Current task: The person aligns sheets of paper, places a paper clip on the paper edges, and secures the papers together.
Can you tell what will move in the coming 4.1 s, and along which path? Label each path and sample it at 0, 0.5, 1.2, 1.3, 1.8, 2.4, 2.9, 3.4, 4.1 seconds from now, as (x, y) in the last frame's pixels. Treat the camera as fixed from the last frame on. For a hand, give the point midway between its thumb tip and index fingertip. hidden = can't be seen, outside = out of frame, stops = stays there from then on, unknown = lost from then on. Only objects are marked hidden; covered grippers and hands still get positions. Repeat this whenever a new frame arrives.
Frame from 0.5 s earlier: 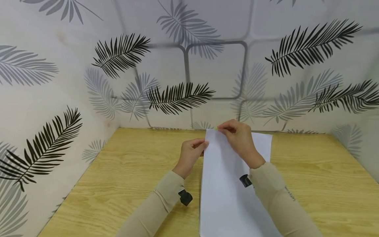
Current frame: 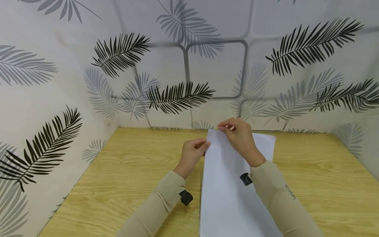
small paper clip: (217, 128) (213, 130) (212, 131) (213, 131) (213, 132) (213, 133) (210, 135) (205, 133) (202, 132)
right hand: (217, 126) (215, 128) (212, 130) (212, 130) (213, 131) (212, 132) (238, 125) (264, 149) (259, 163)

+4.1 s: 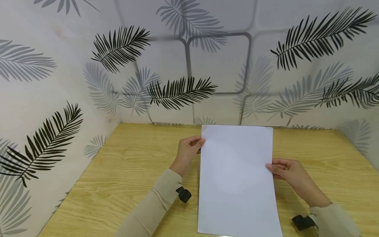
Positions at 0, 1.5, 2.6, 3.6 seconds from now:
stack of white paper sheets: (237, 176) (229, 165) stops
small paper clip: (204, 128) (202, 121) (202, 130) (202, 132)
left hand: (205, 137) (202, 147) (204, 151) (205, 157)
right hand: (261, 160) (251, 148) (246, 151) (243, 152)

